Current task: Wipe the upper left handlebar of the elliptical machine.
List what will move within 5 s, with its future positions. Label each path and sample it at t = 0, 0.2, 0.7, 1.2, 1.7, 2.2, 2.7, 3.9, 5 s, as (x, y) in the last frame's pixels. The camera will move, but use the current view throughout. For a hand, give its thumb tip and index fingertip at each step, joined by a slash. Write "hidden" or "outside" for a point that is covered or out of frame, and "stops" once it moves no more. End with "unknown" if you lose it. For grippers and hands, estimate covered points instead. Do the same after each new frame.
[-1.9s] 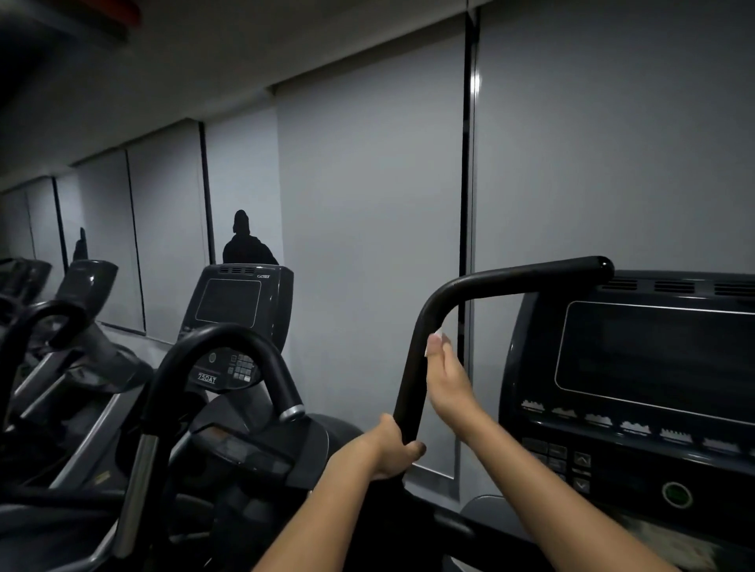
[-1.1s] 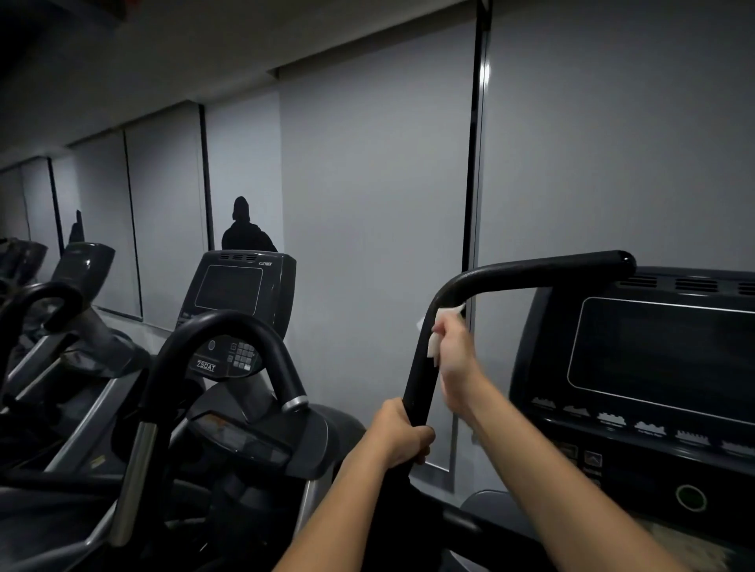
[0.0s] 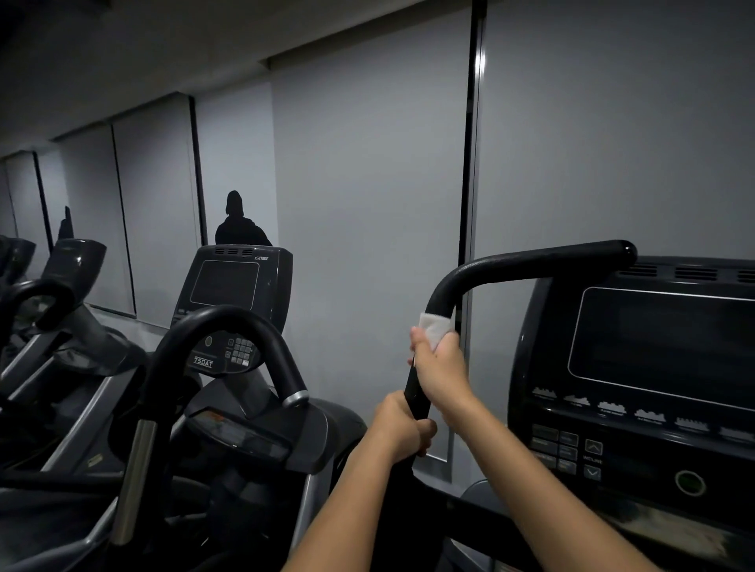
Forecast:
white cleaning wipe: (434, 328) (434, 339) (437, 285) hidden hidden hidden hidden hidden hidden
left hand: (422, 427)/(424, 418) (422, 429)/(424, 421) (423, 425)/(421, 417) (424, 428)/(421, 427) (417, 451)/(397, 436) (418, 459)/(406, 451) (414, 490)/(385, 506) (372, 570)/outside (372, 571)/(368, 571)
right hand: (414, 326)/(425, 339) (426, 341)/(430, 347) (433, 290)/(446, 279) (431, 272)/(450, 290) (433, 301)/(438, 301) (410, 364)/(423, 365) (389, 400)/(411, 406) (382, 413)/(398, 420) (403, 365)/(418, 368)

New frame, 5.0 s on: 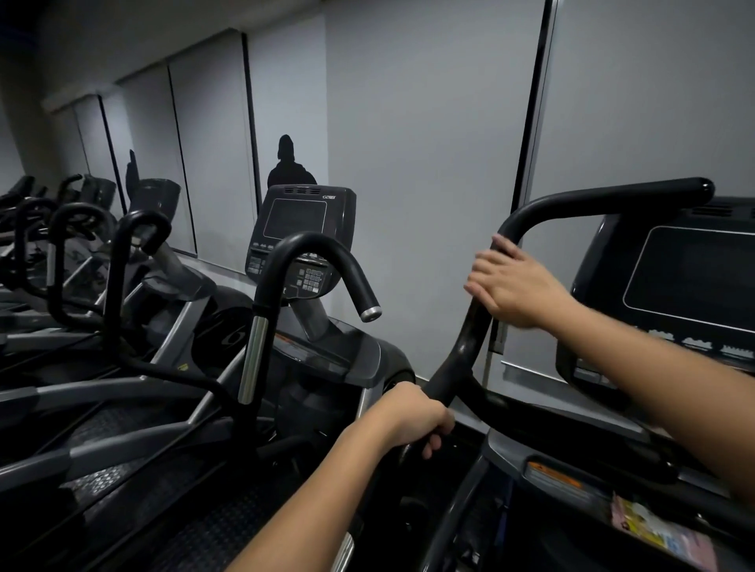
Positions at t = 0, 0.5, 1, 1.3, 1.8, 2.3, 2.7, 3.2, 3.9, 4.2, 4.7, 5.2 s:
white cleaning wipe: hidden hidden (495, 273) (476, 341) (474, 347) (450, 351) (417, 389) (408, 395) (422, 375) (434, 361) (408, 398) (412, 392)
left hand: (444, 427)/(440, 427) (444, 427)/(440, 426) (442, 426)/(436, 420) (443, 426)/(438, 426) (444, 428)/(442, 425) (441, 459)/(436, 439) (428, 476)/(429, 470) (402, 519)/(409, 500) (399, 529)/(404, 512) (400, 532)/(403, 515) (398, 532)/(400, 530) (398, 538)/(396, 530)
right hand: (470, 286)/(479, 293) (439, 352)/(440, 371) (483, 282)/(511, 263) (468, 332)/(457, 343) (462, 341)/(472, 351) (455, 360)/(440, 344) (427, 387)/(406, 399) (416, 385)/(406, 411) (423, 371)/(411, 393) (438, 363)/(421, 380) (412, 383)/(413, 414) (414, 379)/(415, 410)

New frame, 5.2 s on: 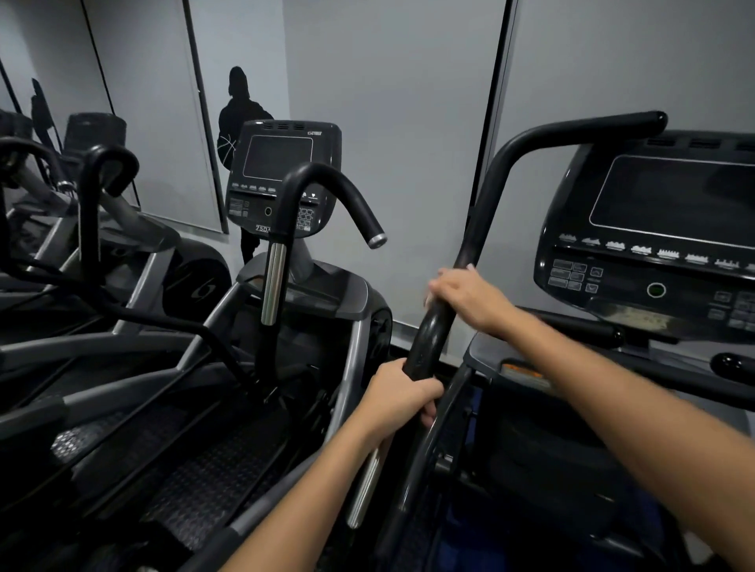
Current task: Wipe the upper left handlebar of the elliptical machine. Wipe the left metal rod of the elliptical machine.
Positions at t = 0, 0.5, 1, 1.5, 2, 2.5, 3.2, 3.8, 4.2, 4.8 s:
white cleaning wipe: (431, 296) (430, 312) (441, 328) (451, 342) (445, 294) hidden hidden hidden (447, 331) (443, 300)
left hand: (436, 394)/(432, 390) (432, 401)/(428, 391) (432, 405)/(422, 397) (434, 406)/(429, 394) (432, 405)/(426, 395) (431, 408)/(425, 397) (432, 405)/(419, 397) (432, 411)/(422, 398) (432, 410)/(424, 394) (439, 410)/(427, 395)
right hand: (434, 284)/(432, 311) (425, 320)/(430, 290) (419, 286)/(426, 301) (454, 309)/(433, 320) (428, 294)/(420, 288) (440, 279)/(414, 297) (440, 273)/(421, 286) (439, 274)/(442, 274) (428, 298)/(419, 321) (419, 305)/(445, 306)

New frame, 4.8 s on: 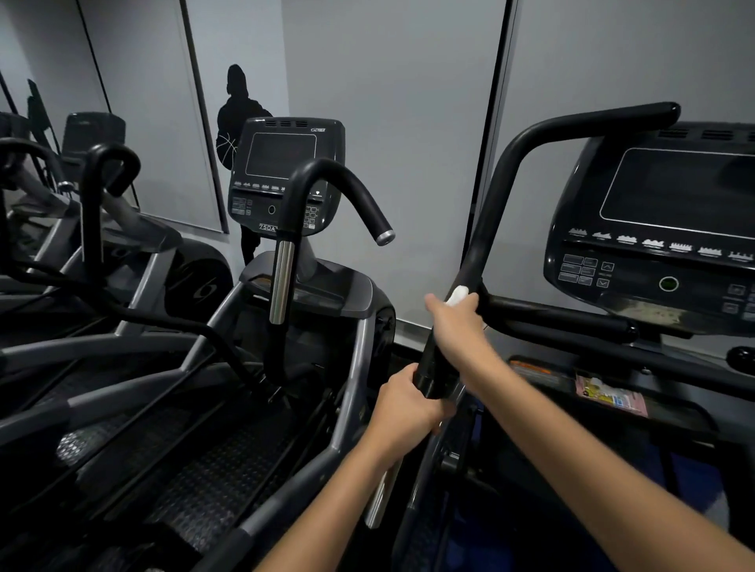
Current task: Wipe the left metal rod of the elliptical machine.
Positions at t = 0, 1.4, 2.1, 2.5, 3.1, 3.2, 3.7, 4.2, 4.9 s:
white cleaning wipe: (457, 296) (403, 372) (398, 393) (395, 406) (432, 407) (432, 409) (431, 424) (431, 439) (414, 459)
left hand: (455, 408)/(442, 393) (424, 475)/(420, 477) (421, 490)/(413, 495) (416, 506)/(406, 512) (410, 532)/(408, 509) (406, 529)/(408, 505) (406, 543)/(400, 529) outside outside
right hand: (433, 302)/(457, 302) (402, 406)/(395, 400) (410, 375)/(410, 367) (397, 462)/(384, 419) (417, 402)/(432, 399) (430, 347)/(432, 358) (379, 421)/(376, 437) (377, 407)/(407, 422) (365, 450)/(416, 445)

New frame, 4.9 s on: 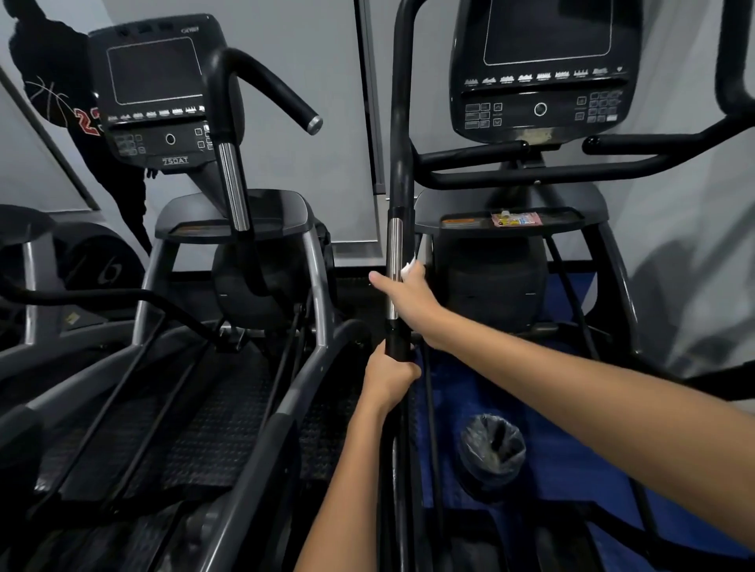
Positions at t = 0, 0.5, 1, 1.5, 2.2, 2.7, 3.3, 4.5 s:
white cleaning wipe: (408, 270) (398, 248) hidden hidden hidden hidden hidden hidden
right hand: (374, 272)/(404, 266) (372, 276)/(398, 233) (382, 200)/(393, 204) (379, 250)/(398, 250) (383, 206)/(405, 213) (376, 216)/(399, 218) (377, 268)/(397, 270) (386, 295)/(380, 294)

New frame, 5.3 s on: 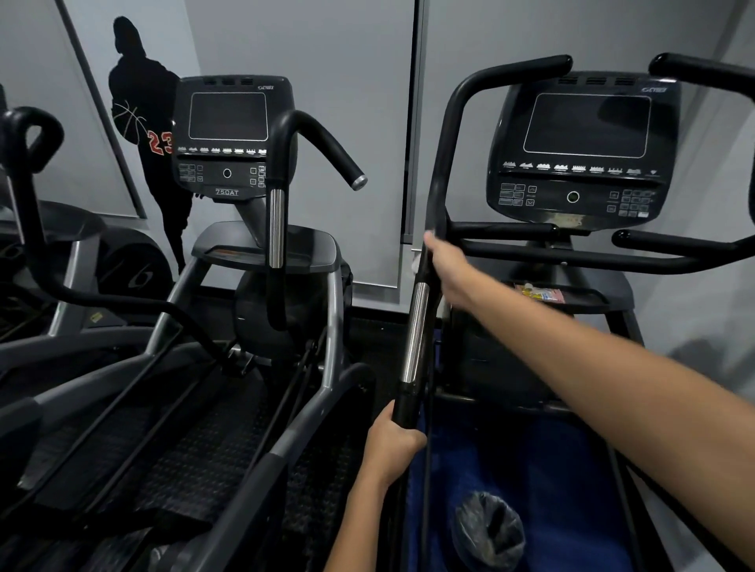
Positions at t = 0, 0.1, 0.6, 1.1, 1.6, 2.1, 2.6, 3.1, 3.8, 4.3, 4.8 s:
white cleaning wipe: (418, 262) (419, 247) (433, 348) (433, 335) (434, 322) (434, 308) (429, 343) (423, 378) (424, 365) hidden hidden
left hand: (418, 447)/(416, 429) (419, 448)/(415, 430) (420, 448)/(422, 425) (419, 448)/(415, 431) (418, 446)/(416, 427) (418, 445)/(417, 428) (418, 448)/(415, 431) (430, 425)/(426, 409) (427, 435)/(428, 410) (419, 446)/(415, 429) (420, 447)/(417, 429)
right hand: (420, 234)/(412, 255) (424, 204)/(414, 235) (406, 327)/(405, 352) (409, 221)/(423, 238) (397, 282)/(409, 293) (405, 295)/(415, 308) (393, 252)/(446, 260) (379, 379)/(410, 384) (381, 370)/(409, 368) (428, 261)/(408, 290) (419, 249)/(405, 270)

